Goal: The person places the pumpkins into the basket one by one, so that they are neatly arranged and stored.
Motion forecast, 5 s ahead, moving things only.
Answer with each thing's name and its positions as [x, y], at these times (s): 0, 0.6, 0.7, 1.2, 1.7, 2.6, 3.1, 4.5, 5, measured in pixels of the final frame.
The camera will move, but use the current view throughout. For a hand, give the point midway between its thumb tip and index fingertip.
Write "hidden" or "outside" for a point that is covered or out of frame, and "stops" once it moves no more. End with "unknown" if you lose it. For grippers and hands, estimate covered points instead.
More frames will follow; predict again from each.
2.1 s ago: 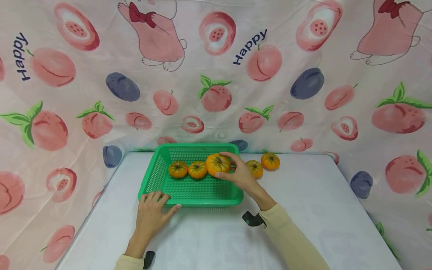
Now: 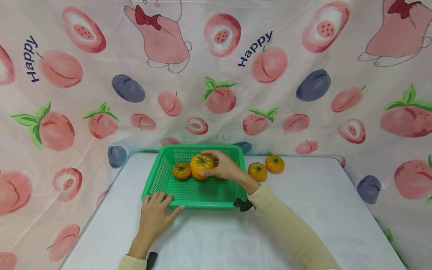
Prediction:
small orange pumpkin: [202, 165] [196, 164] [195, 164] [189, 166] [184, 171] [177, 177] [176, 180] [174, 186] [173, 189]
right hand: [202, 163] [196, 162] [195, 162] [190, 164] [184, 169] [178, 176] [177, 178] [174, 185] [174, 187]

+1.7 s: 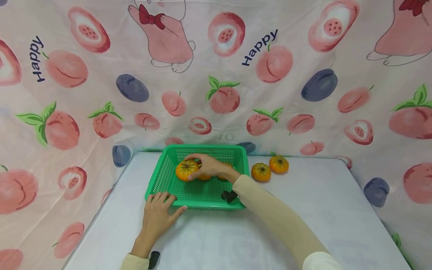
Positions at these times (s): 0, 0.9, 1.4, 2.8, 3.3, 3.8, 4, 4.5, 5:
small orange pumpkin: [187, 171] [180, 177] [179, 180] [177, 186] [176, 189] [178, 191] stops
right hand: [187, 169] [181, 176] [180, 178] [177, 185] [177, 187] [178, 189] stops

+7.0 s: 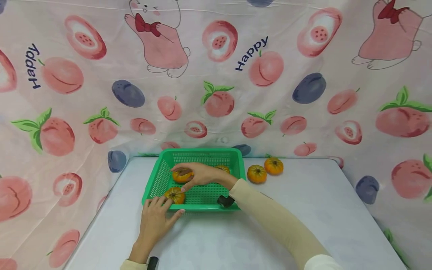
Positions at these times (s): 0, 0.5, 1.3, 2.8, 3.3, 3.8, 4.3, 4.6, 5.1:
right hand: [178, 181] [189, 176] [210, 172] [256, 167] [266, 168] [273, 168] [279, 164] stops

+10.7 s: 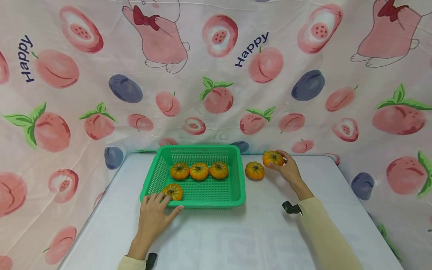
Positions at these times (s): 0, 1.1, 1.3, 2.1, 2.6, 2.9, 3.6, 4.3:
small orange pumpkin: [273, 159] [271, 163] [270, 165] [267, 167] [263, 168] [261, 168] [257, 169] [252, 171]
right hand: [274, 157] [272, 159] [271, 161] [268, 165] [263, 164] [261, 164] [256, 166] [252, 168]

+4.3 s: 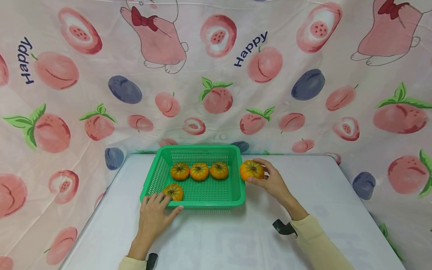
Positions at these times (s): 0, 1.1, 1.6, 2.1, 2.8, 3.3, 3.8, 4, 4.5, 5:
small orange pumpkin: [252, 171] [244, 174] [241, 175] [239, 175] [235, 175] [232, 175] [227, 175] [226, 176] [222, 178] [218, 178]
right hand: [252, 168] [244, 171] [242, 173] [240, 173] [235, 173] [231, 173] [228, 173] [226, 174] [222, 176] [219, 176]

